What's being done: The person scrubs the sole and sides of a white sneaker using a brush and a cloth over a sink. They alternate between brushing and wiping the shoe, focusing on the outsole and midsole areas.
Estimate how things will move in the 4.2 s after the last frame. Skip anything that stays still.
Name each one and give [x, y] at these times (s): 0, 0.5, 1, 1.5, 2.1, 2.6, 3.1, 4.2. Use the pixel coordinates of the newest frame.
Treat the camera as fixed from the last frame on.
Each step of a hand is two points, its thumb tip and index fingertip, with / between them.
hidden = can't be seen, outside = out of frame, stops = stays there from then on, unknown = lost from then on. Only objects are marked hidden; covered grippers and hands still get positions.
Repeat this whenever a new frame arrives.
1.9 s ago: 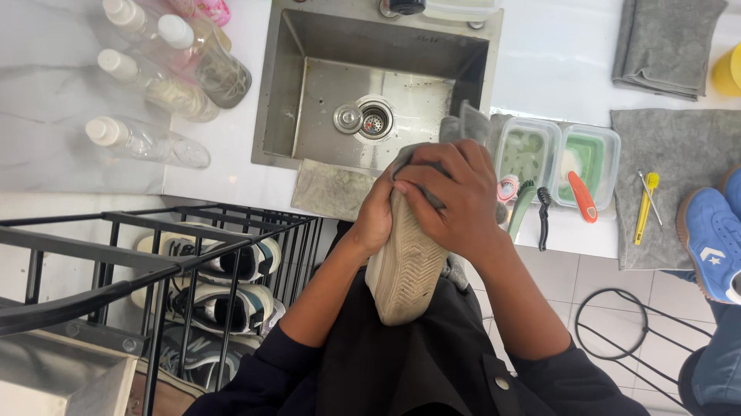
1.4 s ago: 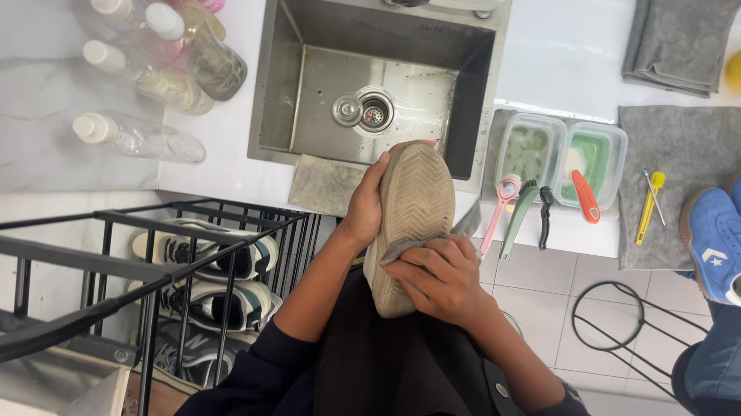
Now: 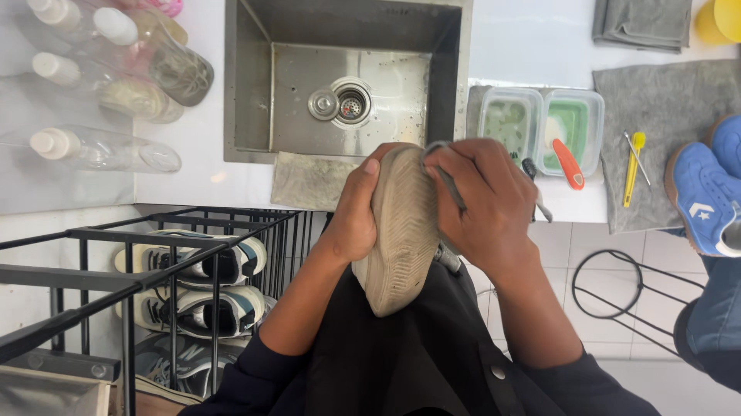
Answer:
white sneaker with beige sole: [401, 229] [401, 231] [399, 234] [404, 234] [378, 212] [384, 242] [361, 203] [370, 243]
grey cleaning cloth: [443, 173] [425, 179] [435, 183] [449, 181] [338, 250] [371, 230] [302, 258] [294, 264]
left hand: [376, 166]/[421, 148] [378, 167]/[422, 152] [376, 169]/[418, 152] [392, 168]/[431, 152] [339, 148]/[372, 135] [351, 158]/[377, 150] [320, 159]/[347, 154] [329, 173]/[366, 156]
right hand: [434, 165]/[429, 165] [427, 167]/[425, 165] [417, 166]/[418, 166] [425, 162]/[422, 156] [376, 270]/[360, 267] [379, 173]/[343, 161] [364, 272]/[338, 243] [376, 231]/[358, 189]

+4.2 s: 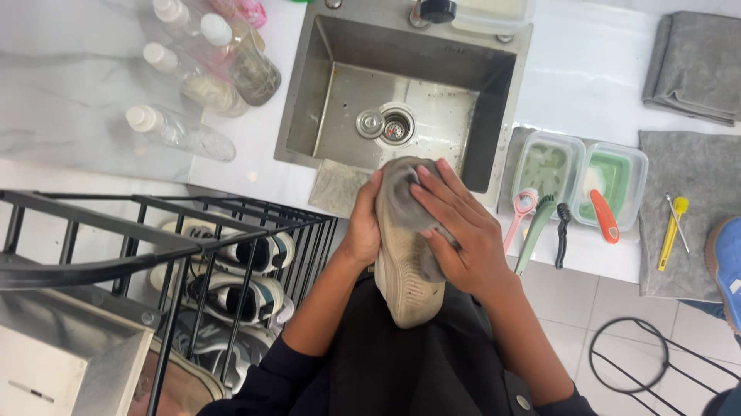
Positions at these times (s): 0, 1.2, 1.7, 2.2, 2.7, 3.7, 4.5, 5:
white sneaker with beige sole: [405, 248] [416, 210] [487, 235] [511, 243] [492, 235] [451, 212] [428, 198] [457, 210]
grey cleaning cloth: [411, 206] [466, 212] [493, 198] stops
black brush: [563, 235] [563, 235] [563, 235] [580, 233] [587, 188] [569, 202] [512, 257] [504, 240]
left hand: [380, 177]/[416, 168] [368, 158]/[406, 155] [496, 176]/[513, 198] [531, 182]/[542, 211] [504, 170]/[511, 197] [422, 150]/[477, 172] [408, 147]/[434, 162] [453, 158]/[462, 169]
right hand: [422, 231]/[411, 191] [463, 219]/[470, 213] [499, 247]/[502, 235] [568, 241]/[578, 235] [574, 198]/[584, 193] [517, 221]/[530, 213] [483, 247]/[488, 271] [468, 236]/[477, 253]

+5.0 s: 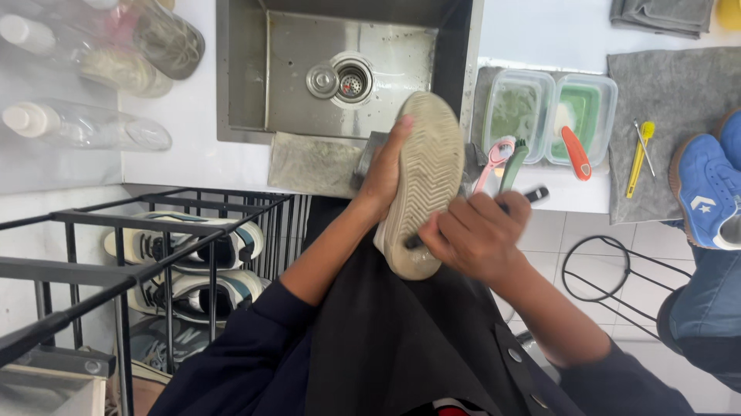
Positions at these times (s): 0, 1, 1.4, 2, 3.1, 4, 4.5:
white sneaker with beige sole: [424, 185] [430, 183] [418, 201] [426, 198] [437, 200] [444, 198] [447, 196]
black brush: [477, 216] [434, 222] [453, 192] [477, 185] [509, 153] [551, 143] [553, 144]
left hand: [412, 128]/[425, 135] [440, 135]/[457, 151] [439, 138]/[448, 152] [439, 138]/[446, 150] [437, 119]/[459, 121] [423, 133]/[439, 182] [420, 130]/[442, 181]
right hand: [438, 217]/[450, 232] [391, 253]/[420, 249] [412, 215]/[436, 221] [434, 196]/[464, 212] [470, 152]/[495, 173] [514, 128]/[520, 168] [517, 130]/[520, 167]

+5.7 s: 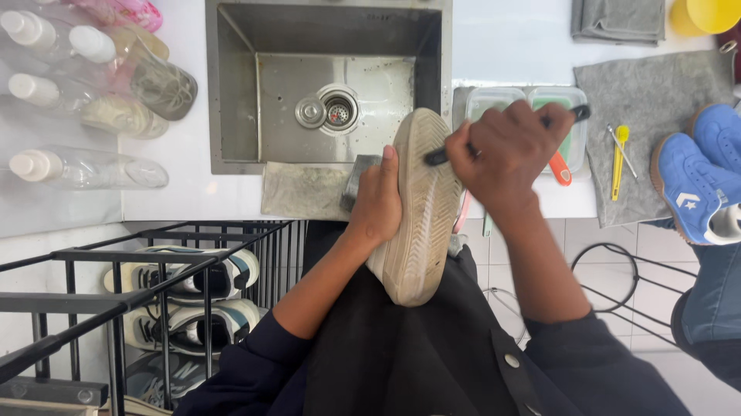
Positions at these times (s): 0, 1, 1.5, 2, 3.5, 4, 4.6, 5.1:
black brush: [506, 135] [487, 146] [489, 131] [503, 120] [502, 110] [487, 129] [504, 144] [485, 157]
left hand: [382, 155]/[405, 199] [368, 148]/[389, 117] [383, 117]/[414, 111] [391, 121]/[430, 114] [396, 128]/[434, 128] [388, 125]/[426, 121] [385, 125]/[421, 122] [387, 123]/[418, 118]
right hand: [468, 124]/[479, 159] [448, 135]/[454, 167] [452, 124]/[461, 156] [456, 116]/[470, 152] [462, 101]/[477, 144] [443, 125]/[461, 160] [468, 135]/[475, 170] [446, 153]/[458, 184]

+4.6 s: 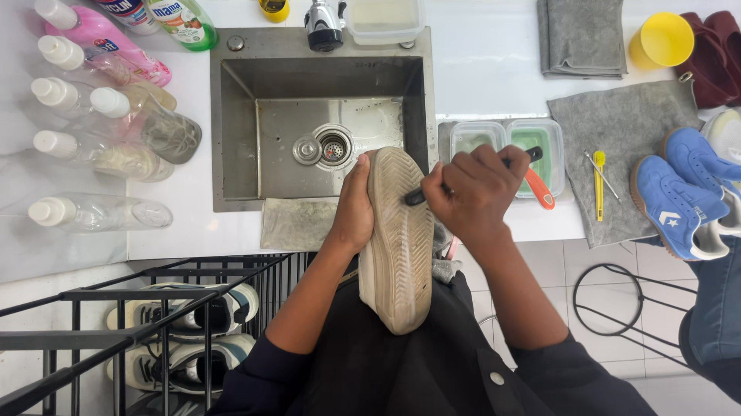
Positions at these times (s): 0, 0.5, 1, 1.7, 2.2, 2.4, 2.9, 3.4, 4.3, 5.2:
white sneaker with beige sole: [397, 240] [397, 239] [392, 240] [385, 243] [364, 237] [350, 246] [351, 260] [353, 249] [366, 243] [366, 243]
grey cleaning cloth: hidden hidden hidden hidden [402, 212] [402, 212] [394, 232] [359, 296] [352, 233] [364, 211]
black brush: [474, 176] [458, 188] [449, 184] [430, 196] [421, 204] [421, 235] [432, 241] [438, 340] [377, 214] [429, 170]
left hand: [368, 163]/[401, 159] [370, 161]/[399, 156] [369, 161]/[400, 156] [360, 158]/[387, 155] [311, 170]/[336, 160] [292, 188]/[316, 180] [288, 206]/[311, 196] [294, 188]/[319, 182] [327, 175]/[351, 176] [327, 169]/[357, 170]
right hand: [441, 170]/[450, 199] [423, 186]/[437, 213] [412, 187]/[431, 211] [391, 197]/[412, 225] [408, 220]/[430, 222] [407, 262]/[426, 255] [422, 248]/[433, 251] [401, 341]/[438, 345] [365, 228]/[383, 221] [378, 166]/[391, 172]

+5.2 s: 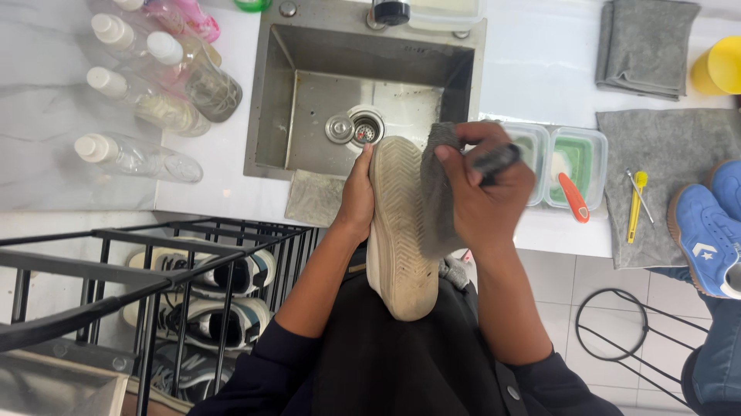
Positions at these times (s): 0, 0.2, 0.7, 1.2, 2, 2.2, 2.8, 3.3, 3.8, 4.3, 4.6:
white sneaker with beige sole: [402, 229] [406, 253] [383, 219] [414, 247] [408, 254] [414, 243] [396, 245] [423, 245] [427, 257] [422, 257] [423, 251]
grey cleaning cloth: [439, 191] [404, 179] [392, 223] [409, 150] [405, 190] [435, 165] hidden hidden hidden hidden hidden
black brush: [493, 162] [420, 179] [439, 297] [429, 156] [419, 211] [438, 112] [483, 141] [532, 172] [515, 187] [511, 192] [524, 177]
left hand: [377, 148]/[403, 154] [380, 148]/[401, 152] [348, 155]/[377, 158] [392, 153]/[415, 154] [378, 172]/[398, 165] [383, 164]/[411, 152] [355, 194]/[413, 161] [396, 180]/[438, 170] [414, 187]/[456, 173] [411, 187]/[454, 176] [412, 189]/[449, 171]
right hand: [439, 150]/[452, 159] [395, 172]/[410, 188] [415, 292]/[445, 298] [427, 158]/[436, 169] [412, 201]/[426, 212] [436, 125]/[450, 135] [411, 213]/[427, 199] [487, 147]/[511, 202] [461, 176]/[483, 228] [459, 179]/[480, 231] [467, 167]/[489, 212]

